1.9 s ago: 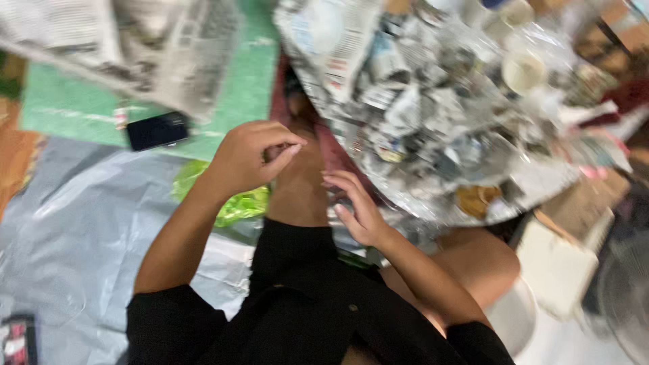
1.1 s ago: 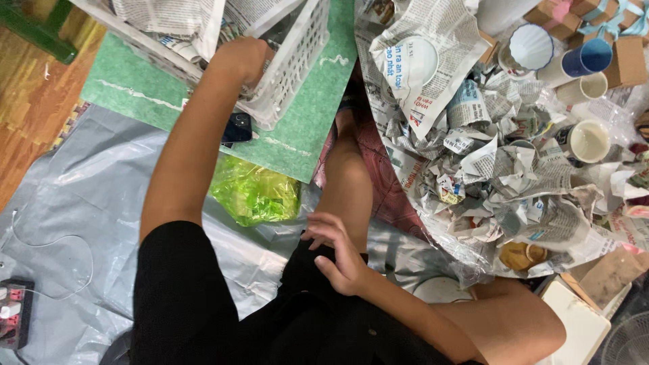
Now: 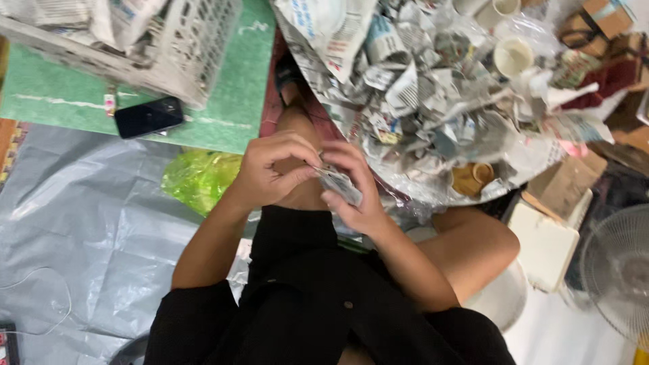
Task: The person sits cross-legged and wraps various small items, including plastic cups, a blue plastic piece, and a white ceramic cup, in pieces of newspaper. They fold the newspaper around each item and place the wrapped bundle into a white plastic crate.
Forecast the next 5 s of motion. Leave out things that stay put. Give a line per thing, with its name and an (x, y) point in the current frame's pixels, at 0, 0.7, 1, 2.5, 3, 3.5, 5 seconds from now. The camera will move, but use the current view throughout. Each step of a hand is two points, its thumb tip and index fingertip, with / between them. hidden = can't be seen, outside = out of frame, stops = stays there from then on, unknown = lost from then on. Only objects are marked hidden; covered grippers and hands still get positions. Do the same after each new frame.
newspaper sheet with blue headline: (338, 182) (361, 201) (353, 196) (369, 188) (362, 199) (359, 200) (342, 216)
left hand: (316, 169)/(312, 159) (339, 205)/(344, 169) (343, 196)/(342, 169) (355, 194)/(367, 181) (341, 193)/(364, 179) (348, 198)/(357, 195) (305, 172)/(308, 170)
right hand: (324, 195)/(330, 160) (375, 200)/(388, 175) (358, 202)/(377, 177) (367, 196)/(389, 176) (367, 196)/(387, 182) (361, 198)/(372, 199) (375, 204)/(378, 184)

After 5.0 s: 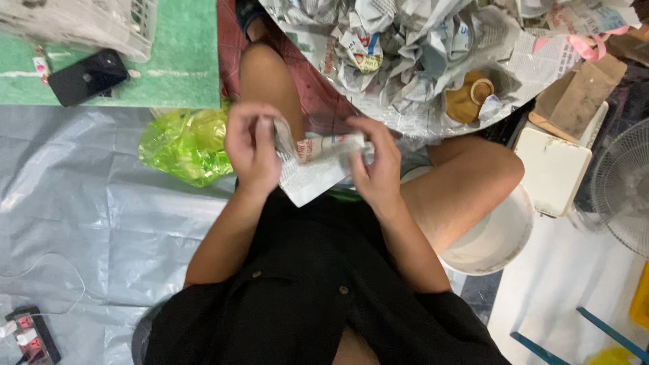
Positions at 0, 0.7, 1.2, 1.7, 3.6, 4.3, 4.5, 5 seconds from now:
newspaper sheet with blue headline: (316, 164) (317, 141) (279, 115) (259, 123) (254, 111) (267, 103) (263, 102) (277, 102)
left hand: (266, 119)/(269, 115) (317, 164)/(310, 146) (233, 112)/(233, 106) (292, 131)/(281, 125) (312, 139)/(310, 132) (300, 179)/(302, 169) (215, 130)/(193, 119) (241, 120)/(242, 107)
right hand: (355, 146)/(354, 122) (351, 150)/(348, 152) (354, 128)/(345, 133) (334, 123)/(332, 127) (384, 12)/(399, 9) (287, 136)/(266, 128) (289, 135)/(267, 130) (294, 137)/(272, 131)

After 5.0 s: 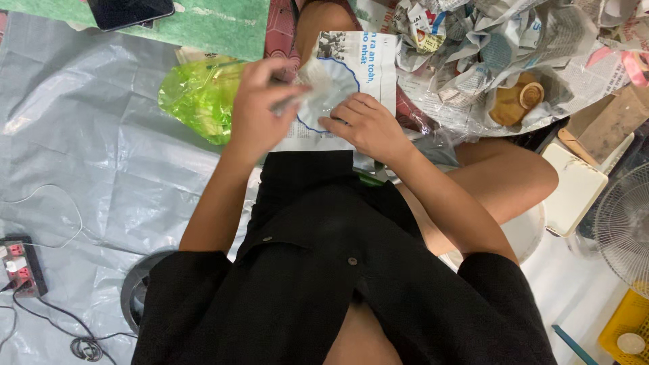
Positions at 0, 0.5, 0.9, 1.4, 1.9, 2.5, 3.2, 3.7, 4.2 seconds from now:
newspaper sheet with blue headline: (335, 91) (344, 89) (329, 92) (331, 106) (329, 119) (320, 117) (327, 114) (331, 143) (334, 147)
blue-rimmed scalloped bowl: (327, 94) (329, 99) (326, 103) (335, 99) (328, 112) hidden hidden hidden hidden
left hand: (295, 103)/(299, 90) (323, 114)/(307, 88) (324, 113)/(305, 90) (294, 144)/(320, 120) (311, 143)/(309, 139) (311, 129)/(308, 119) (335, 116)/(322, 69) (332, 128)/(333, 126) (325, 140)/(330, 136)
right hand: (342, 130)/(322, 120) (376, 79)/(377, 67) (353, 104)/(356, 100) (352, 104)/(358, 94) (360, 130)/(350, 106) (336, 153)/(336, 142) (348, 143)/(336, 129) (342, 155)/(333, 151) (334, 150)/(335, 118)

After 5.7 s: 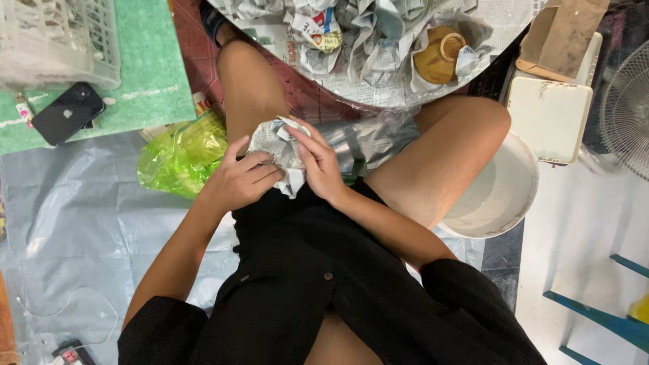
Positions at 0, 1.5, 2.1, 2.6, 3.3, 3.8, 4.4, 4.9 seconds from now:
newspaper sheet with blue headline: (280, 152) hidden hidden outside stops
newspaper sheet with colorful pictures: hidden hidden hidden hidden hidden (32, 48) (4, 41) (336, 117)
right hand: (299, 143)/(285, 127) (349, 83)/(338, 59) (340, 94)/(337, 63) (329, 93)/(321, 67) (214, 167)/(188, 144) (199, 194)/(175, 172) (255, 150)/(244, 131) (353, 124)/(344, 109)

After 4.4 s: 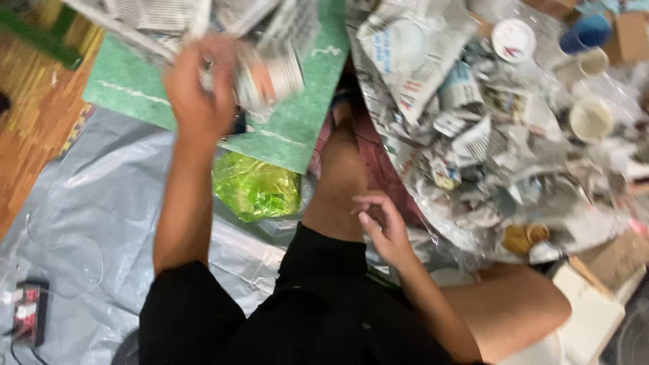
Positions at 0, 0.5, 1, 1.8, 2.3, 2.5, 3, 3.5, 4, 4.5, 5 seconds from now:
newspaper sheet with colorful pictures: (262, 77) (438, 225) (460, 218) (459, 218) (468, 216) (475, 223) (466, 195) (437, 224) (441, 228) (437, 234) (473, 212)
left hand: (224, 63)/(224, 60) (445, 200)/(452, 196) (480, 201)/(495, 183) (476, 240)/(507, 191) (452, 182)/(460, 186) (468, 215)/(482, 187) (459, 178)/(471, 176) (455, 192)/(449, 193) (463, 201)/(451, 198) (462, 217)/(450, 205) (465, 208)/(462, 184)
right hand: (360, 217)/(358, 197) (445, 234)/(442, 218) (452, 212)/(450, 210) (452, 219)/(446, 221) (502, 234)/(490, 218) (495, 233)/(483, 225) (477, 225)/(475, 224) (473, 227)/(466, 211) (458, 221)/(452, 216) (454, 220)/(452, 218) (502, 231)/(497, 229)

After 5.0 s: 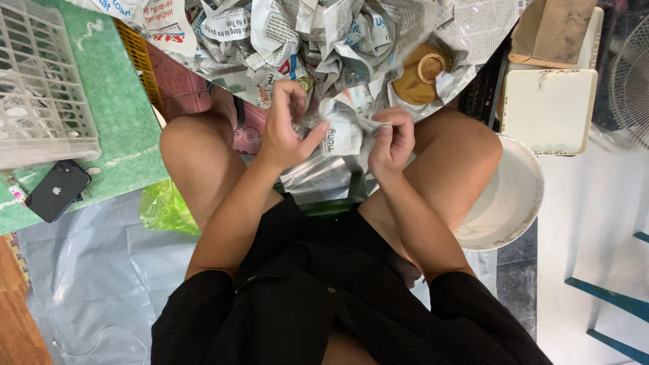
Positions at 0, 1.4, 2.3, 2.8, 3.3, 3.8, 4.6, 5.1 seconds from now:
newspaper sheet with colorful pictures: (343, 124) (347, 146) (288, 171) (250, 168) (290, 168) (308, 170) (299, 160) (208, 174)
small white dish: hidden hidden hidden hidden hidden hidden outside (226, 184)
left hand: (328, 127)/(311, 101) (273, 214)/(256, 209) (215, 170)/(210, 165) (223, 166)/(219, 151) (283, 159)/(275, 148) (282, 159)/(283, 147) (266, 149)/(261, 145) (197, 195)/(194, 183)
right hand: (384, 124)/(382, 123) (444, 156)/(425, 119) (410, 153)/(403, 147) (342, 118)/(346, 114) unknown

